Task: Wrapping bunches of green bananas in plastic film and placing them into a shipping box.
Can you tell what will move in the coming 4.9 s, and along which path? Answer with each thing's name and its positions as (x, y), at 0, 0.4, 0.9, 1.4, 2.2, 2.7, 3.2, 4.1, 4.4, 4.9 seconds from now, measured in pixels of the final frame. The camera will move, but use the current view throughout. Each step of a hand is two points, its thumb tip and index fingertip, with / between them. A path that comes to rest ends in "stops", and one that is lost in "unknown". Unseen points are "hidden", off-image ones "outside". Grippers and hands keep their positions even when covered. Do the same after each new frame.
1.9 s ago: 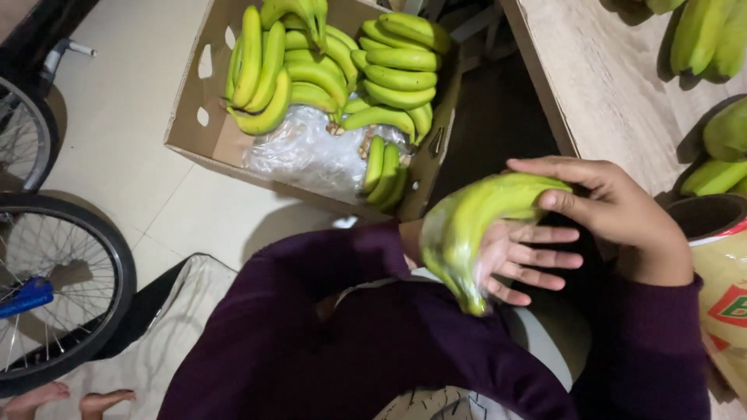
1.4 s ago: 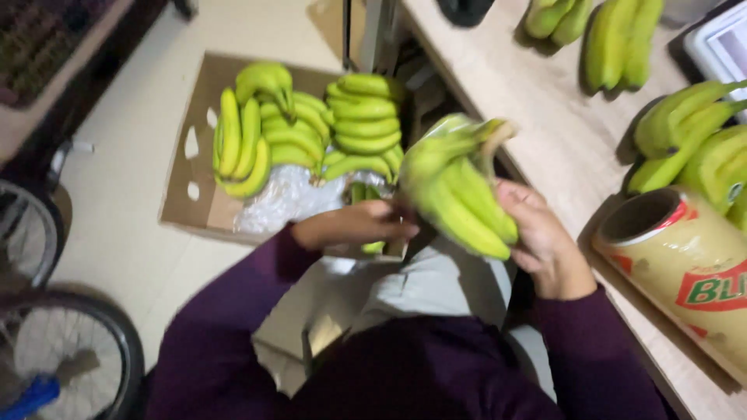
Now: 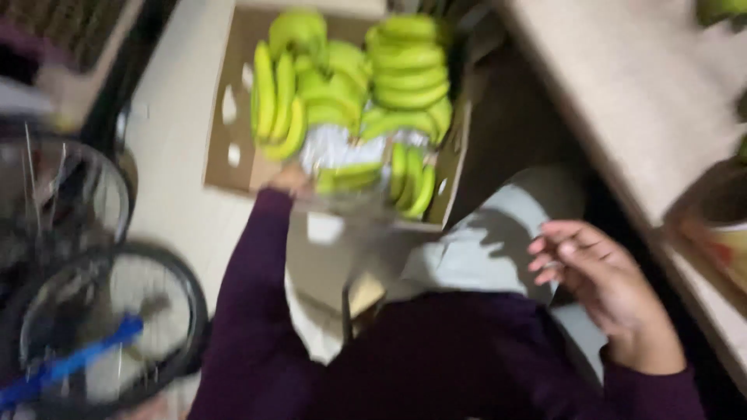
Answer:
Bliss plastic film roll: (714, 233) (714, 233) (714, 233) outside outside outside outside outside outside outside
left hand: (312, 179)/(311, 178) (340, 150)/(326, 128) (555, 208)/(569, 187) (583, 261)/(605, 252) (652, 138)/(641, 79) outside outside outside outside outside
right hand: (560, 251)/(540, 233) (596, 307)/(580, 279) outside outside outside outside outside outside outside outside

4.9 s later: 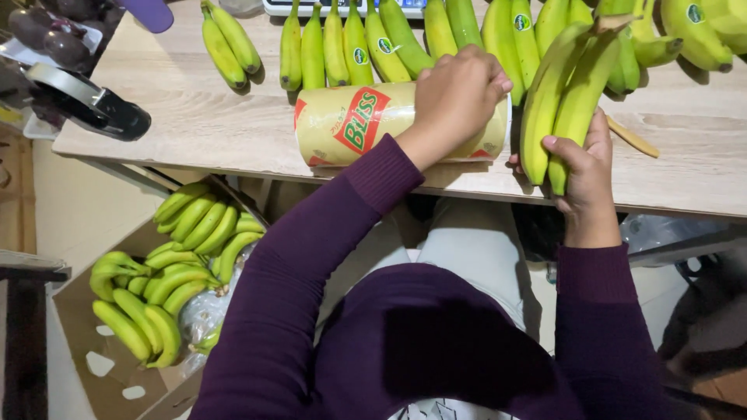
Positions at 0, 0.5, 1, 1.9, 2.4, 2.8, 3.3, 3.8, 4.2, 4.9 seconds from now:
green banana bunch: (566, 103) (559, 103) (551, 101) (546, 109) (544, 110) (550, 60) (399, 33) (405, 73) (381, 58) (360, 70)
Bliss plastic film roll: (400, 124) (402, 123) (408, 119) (415, 122) (409, 116) (406, 131) (399, 133) (368, 140) (357, 138) (358, 141)
left hand: (503, 82)/(493, 94) (513, 90)/(514, 72) (461, 104)/(461, 87) (439, 104)/(420, 95) (415, 138)/(399, 132) (403, 130)/(403, 136) (409, 65)/(405, 77) outside/(385, 17) outside outside
right hand: (545, 140)/(569, 101) (544, 139)/(589, 108) (542, 140)/(579, 113) (543, 145)/(572, 112) (544, 148)/(570, 114) (561, 102)/(584, 42) (428, 51)/(398, 11) (411, 62)/(392, 22) (398, 72)/(380, 15) (396, 88)/(368, 31)

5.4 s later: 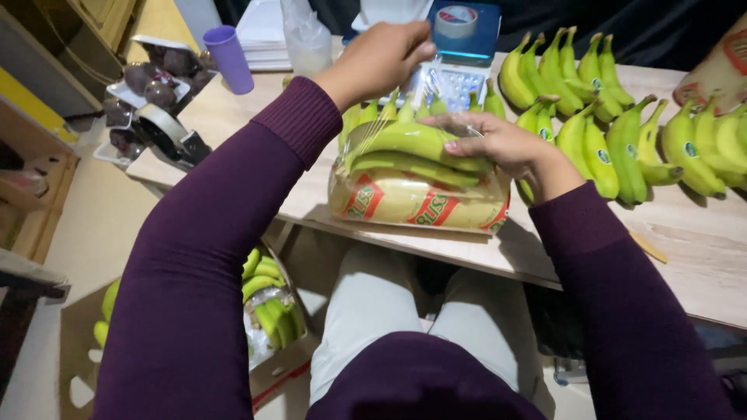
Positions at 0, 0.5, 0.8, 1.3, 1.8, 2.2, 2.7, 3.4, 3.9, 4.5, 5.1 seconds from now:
green banana bunch: (413, 149) (411, 149) (410, 148) (412, 150) (416, 151) (416, 149) (407, 146) (384, 142) (380, 141) (384, 142) (387, 141)
left hand: (431, 51)/(416, 58) (427, 93)/(406, 106) (422, 89)/(404, 105) (421, 86)/(401, 101) (419, 83)/(403, 100) (421, 103)/(399, 117) (417, 113)/(399, 122) (359, 106)/(326, 136) (340, 127)/(337, 141) (341, 147)/(341, 160) (359, 149)/(356, 144)
right hand: (446, 152)/(423, 120) (444, 148)/(419, 122) (459, 116)/(438, 117) (472, 105)/(478, 109) (484, 113)/(485, 117) (464, 150)/(459, 155) (434, 113)/(436, 93) (408, 164)/(422, 142) stops

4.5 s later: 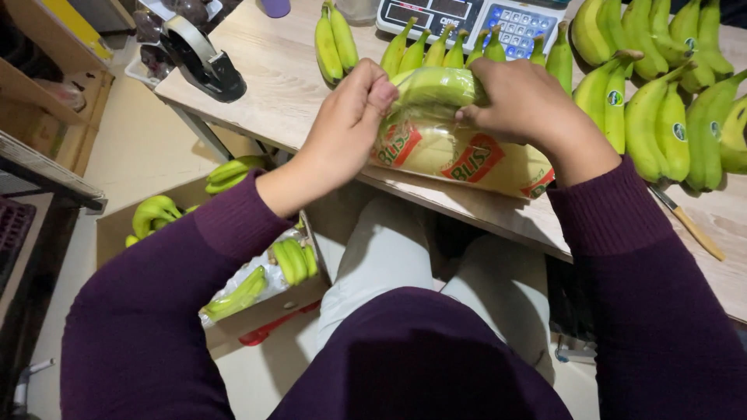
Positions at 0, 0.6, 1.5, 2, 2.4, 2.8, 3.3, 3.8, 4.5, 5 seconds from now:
green banana bunch: (437, 91) (440, 89) (431, 100) (432, 95) (431, 89) (432, 87) (439, 91) (462, 71) (489, 86) (488, 93)
left hand: (392, 89)/(390, 105) (412, 93)/(407, 89) (368, 147)/(360, 122) (378, 95)/(376, 109) (382, 41)/(378, 57) (405, 61)/(400, 73) (398, 57)/(396, 77) (455, 50)/(445, 75) (470, 91)/(465, 27) (467, 111)/(449, 9)
right hand: (459, 118)/(482, 96) (454, 121)/(483, 99) (453, 131)/(487, 102) (459, 129)/(488, 101) (457, 130)/(485, 94) (457, 126)/(472, 90) (461, 118)/(464, 81) (482, 91)/(482, 60) (497, 44)/(481, 33) (485, 19)/(483, 30)

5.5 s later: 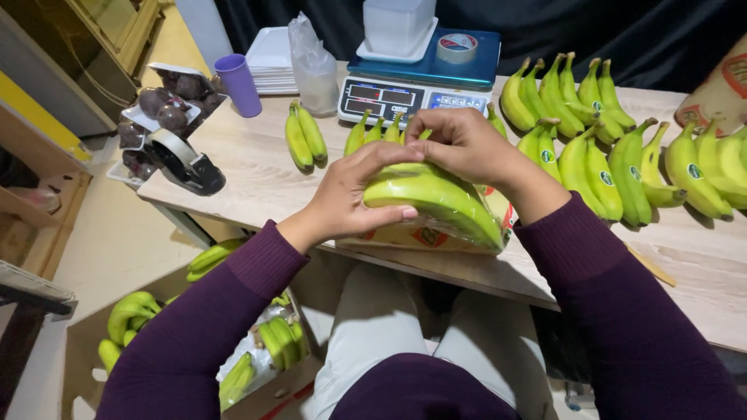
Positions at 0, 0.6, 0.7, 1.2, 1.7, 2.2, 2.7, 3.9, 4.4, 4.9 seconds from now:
green banana bunch: (432, 196) (435, 208) (436, 206) (415, 180) (408, 177) (404, 175) (404, 176) (400, 177) (398, 175) (403, 170)
left hand: (418, 213)/(418, 153) (410, 227)/(396, 153) (412, 225)/(395, 150) (392, 169)/(400, 124) (391, 144)/(391, 143) (372, 110)/(370, 127) (386, 125)/(355, 155) (404, 141)/(370, 154) (407, 118)/(397, 127) (408, 128)/(397, 138)
right hand: (406, 140)/(409, 145) (402, 139)/(393, 153) (415, 137)/(407, 138) (430, 222)/(434, 115) (429, 214)/(432, 123) (422, 221)/(424, 129) (418, 220)/(423, 127) (411, 220)/(418, 130) (421, 213)/(417, 127) (419, 212)/(422, 141)

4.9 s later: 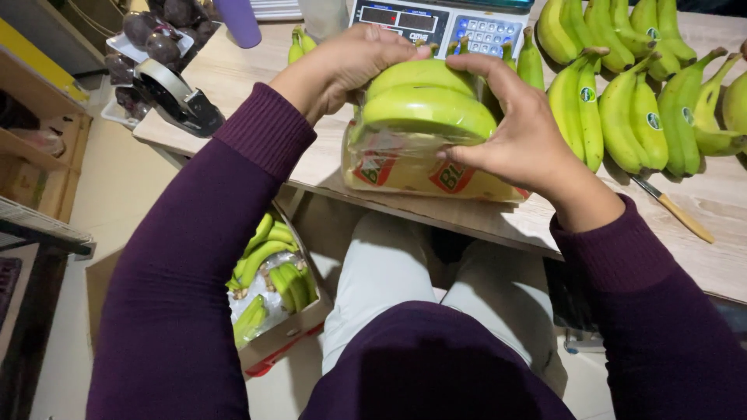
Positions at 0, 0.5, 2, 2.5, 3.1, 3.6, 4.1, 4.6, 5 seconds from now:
green banana bunch: (425, 103) (436, 92) (458, 100) (470, 98) (461, 105) (451, 78) (447, 75) (444, 79) (443, 84)
left hand: (433, 49)/(418, 64) (424, 64)/(431, 59) (439, 65)/(449, 96) (396, 44)/(425, 81) (399, 146)/(417, 57) (398, 130)/(393, 46) (397, 123)/(394, 42) (395, 122)/(389, 44) (392, 123)/(387, 47)
right hand: (442, 153)/(451, 65) (449, 148)/(462, 54) (483, 85)/(461, 71) (492, 79)/(463, 77) (493, 57)/(471, 61) (502, 105)/(489, 76) (494, 122)/(468, 112) (501, 123)/(480, 121) (496, 133)/(479, 125)

